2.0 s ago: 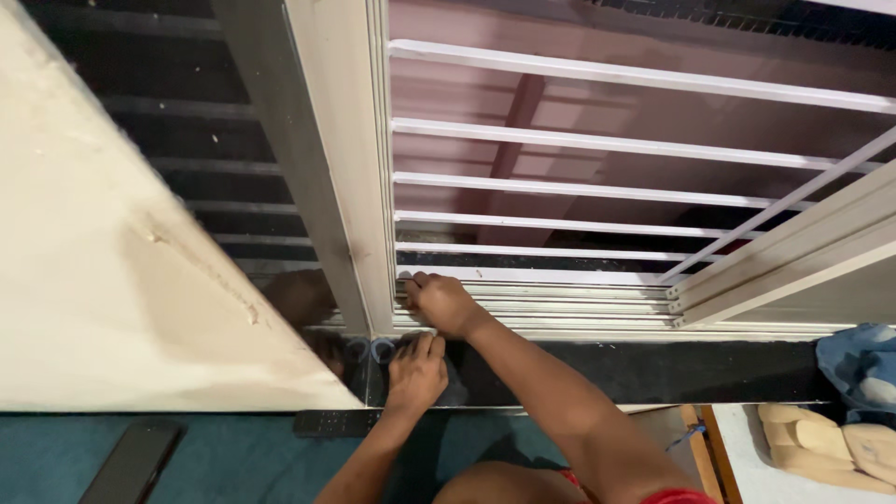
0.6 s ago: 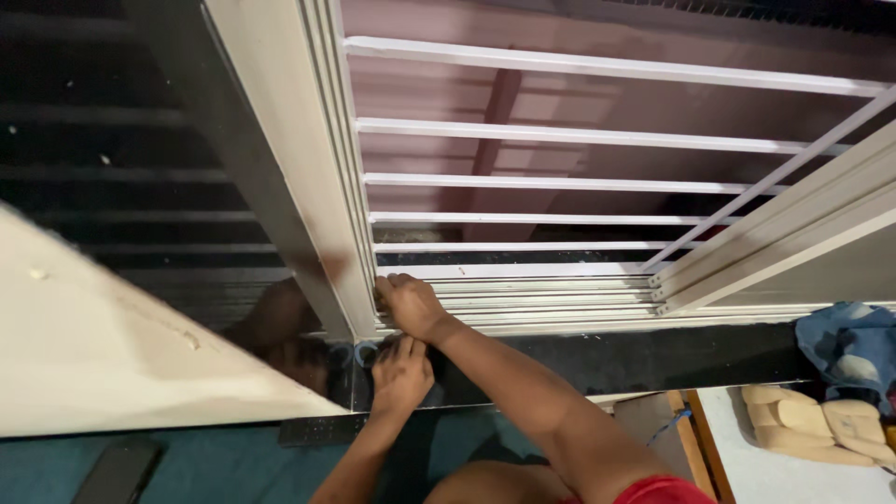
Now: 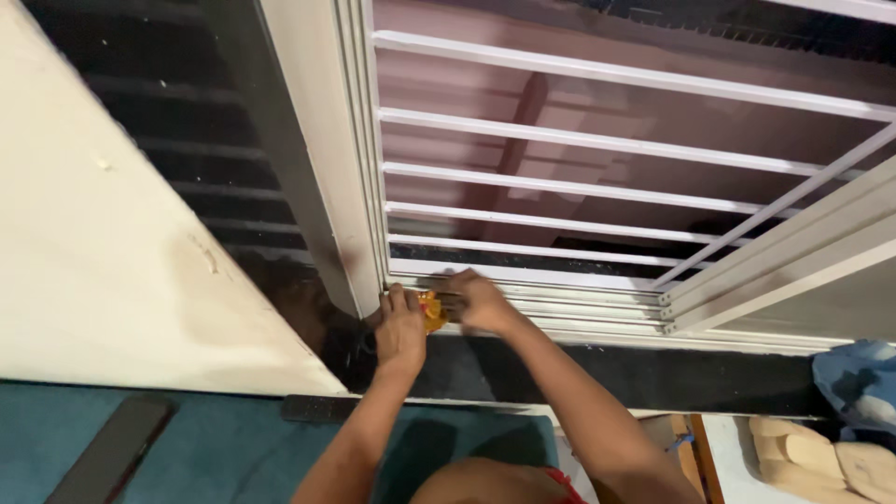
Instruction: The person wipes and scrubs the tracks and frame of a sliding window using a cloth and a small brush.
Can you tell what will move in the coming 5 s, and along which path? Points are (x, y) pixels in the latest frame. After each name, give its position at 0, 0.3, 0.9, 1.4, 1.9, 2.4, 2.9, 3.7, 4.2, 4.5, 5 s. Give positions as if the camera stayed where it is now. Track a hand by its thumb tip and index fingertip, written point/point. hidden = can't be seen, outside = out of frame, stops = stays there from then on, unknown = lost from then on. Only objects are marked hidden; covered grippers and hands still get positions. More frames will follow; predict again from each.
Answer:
small orange-yellow patterned cloth: (433, 309) (437, 309) (558, 321) (429, 301) (384, 304) hidden hidden (441, 306) (400, 333) (424, 278) (419, 313)
left hand: (417, 313)/(412, 294) (421, 300)/(418, 291) (539, 314)/(549, 299) (422, 307)/(409, 290) (400, 305)/(391, 293) (401, 301)/(400, 304) (404, 307)/(397, 307) (434, 307)/(437, 302) (439, 341)/(432, 330) (431, 307)/(429, 297) (443, 354)/(442, 326)
right hand: (463, 320)/(442, 286) (582, 271)/(585, 239) (579, 267)/(582, 252) (572, 267)/(581, 250) (574, 266)/(580, 246) (581, 261)/(588, 250) (590, 268)/(589, 248) (584, 264)/(581, 254) (573, 272)/(580, 248) (561, 287)/(580, 250) (453, 318)/(447, 313)

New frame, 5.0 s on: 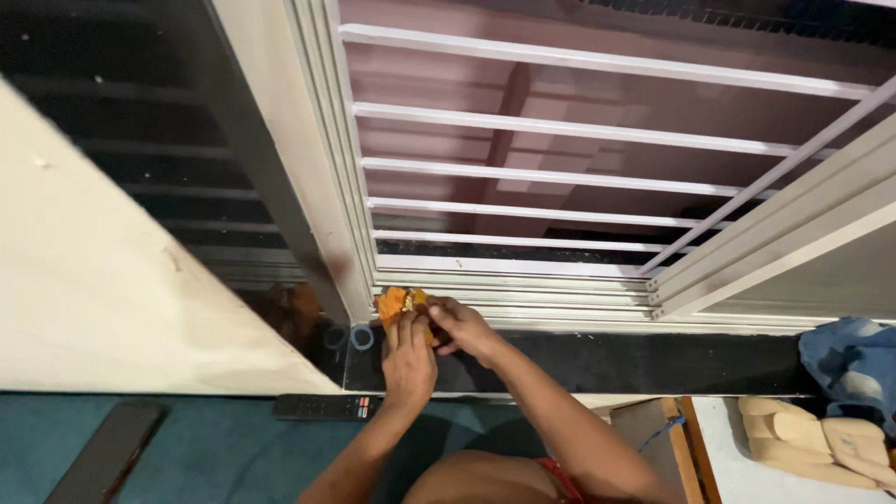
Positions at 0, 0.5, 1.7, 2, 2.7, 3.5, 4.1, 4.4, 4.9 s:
small orange-yellow patterned cloth: (400, 304) (384, 306) (430, 276) (424, 276) (411, 277) (395, 282) (417, 282) (376, 284) (538, 287)
left hand: (425, 343)/(423, 315) (396, 349)/(405, 343) (415, 323)/(420, 307) (416, 324)/(416, 309) (421, 322)/(416, 306) (421, 337)/(420, 316) (410, 339)/(410, 318) (407, 337)/(405, 320) (409, 337)/(412, 314)
right hand: (435, 307)/(430, 303) (391, 302)/(399, 284) (435, 288)/(434, 269) (418, 280)/(418, 270) (429, 299)/(412, 265) (405, 291)/(390, 277) (426, 279)/(425, 274) (382, 286)/(373, 270) (553, 294)/(545, 282)

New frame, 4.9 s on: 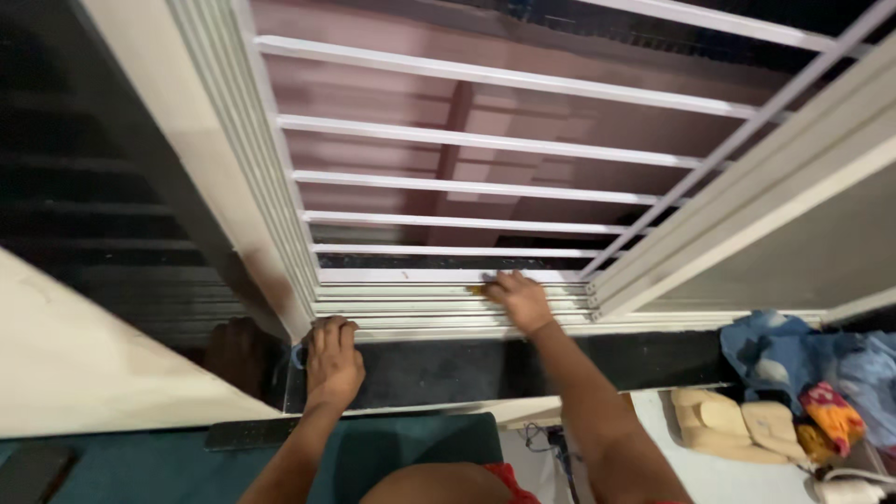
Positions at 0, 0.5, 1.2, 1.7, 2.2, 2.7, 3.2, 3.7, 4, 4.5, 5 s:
small orange-yellow patterned cloth: (480, 290) (548, 287) (498, 289) (656, 255) outside outside outside outside outside (689, 13) (730, 31)
left hand: (352, 349)/(353, 326) (354, 344)/(353, 322) (354, 340)/(356, 322) (401, 304)/(414, 280) outside outside outside outside outside outside outside
right hand: (495, 295)/(487, 285) (547, 281)/(557, 277) (511, 291)/(505, 278) (643, 268)/(675, 243) outside outside outside outside outside (700, 7)/(723, 5) (276, 16)/outside

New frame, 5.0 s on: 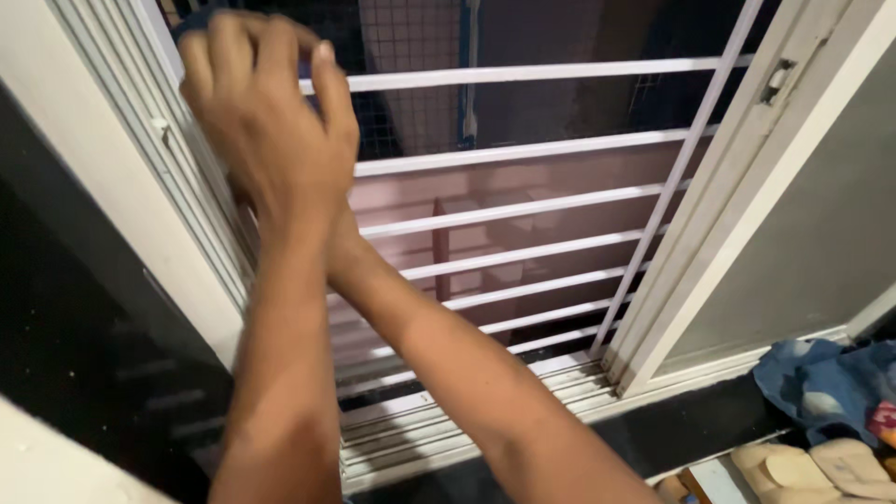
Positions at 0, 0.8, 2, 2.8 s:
small orange-yellow patterned cloth: (605, 127) (659, 131) (471, 213) (634, 211)
left hand: (319, 81)/(311, 82) (315, 83)/(302, 95) (305, 88)/(294, 95) (304, 83)/(297, 88)
right hand: (272, 207)/(275, 177) (670, 148)/(665, 129) (451, 225)/(473, 207) (638, 216)/(639, 216)

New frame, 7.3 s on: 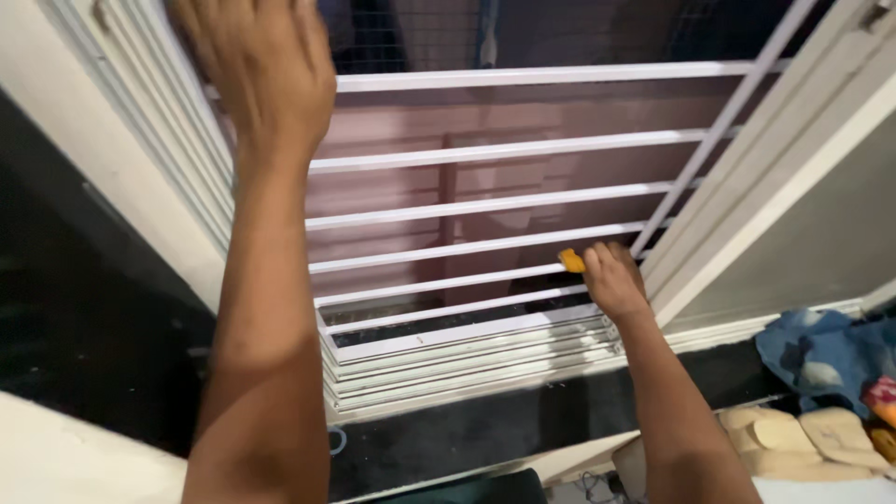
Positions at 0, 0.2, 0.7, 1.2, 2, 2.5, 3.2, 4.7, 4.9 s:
small orange-yellow patterned cloth: (573, 260) (571, 253) (390, 288) (387, 288) (518, 265) (571, 248) (549, 279) (570, 306) (555, 308)
left hand: (303, 28)/outside (339, 201)/(342, 192) (375, 263)/(367, 273) (382, 257)/(376, 270) (384, 260)/(376, 277) (391, 253)/(377, 271) (385, 258)/(373, 276) stops
right hand: (584, 267)/(586, 261) (575, 264)/(586, 254) (410, 305)/(413, 288) (399, 292)/(398, 282) (519, 289)/(529, 275) (583, 259)/(581, 239) (562, 282)/(562, 273) (574, 318)/(579, 287) (543, 317)/(568, 294)

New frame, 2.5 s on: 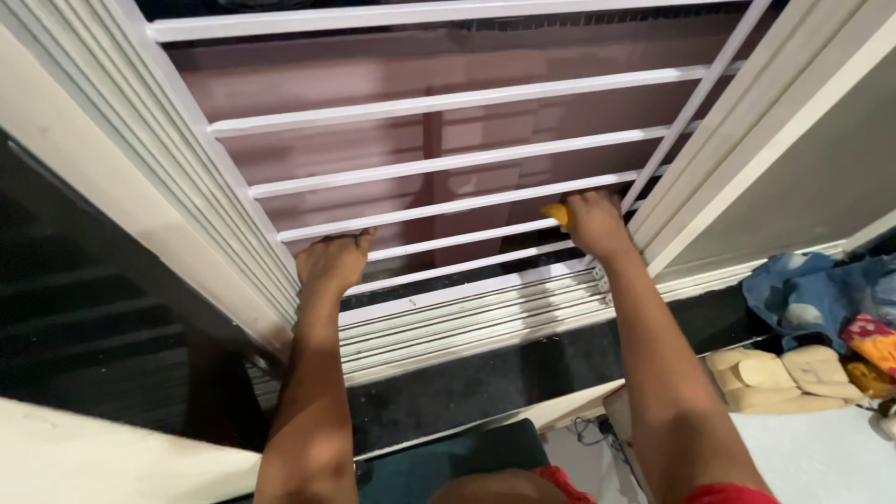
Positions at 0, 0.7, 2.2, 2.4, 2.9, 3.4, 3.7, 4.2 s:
small orange-yellow patterned cloth: (557, 214) (535, 247) (557, 274) (542, 276) (380, 314) (471, 295) (437, 302) hidden
left hand: (370, 226)/(357, 245) (364, 231)/(353, 250) stops
right hand: (570, 226)/(567, 205) (549, 250)/(548, 241) (561, 285)/(565, 254) (530, 285)/(555, 262) (344, 349)/(335, 315) (486, 306)/(475, 296) (446, 312)/(447, 301) (451, 283)/(457, 281)

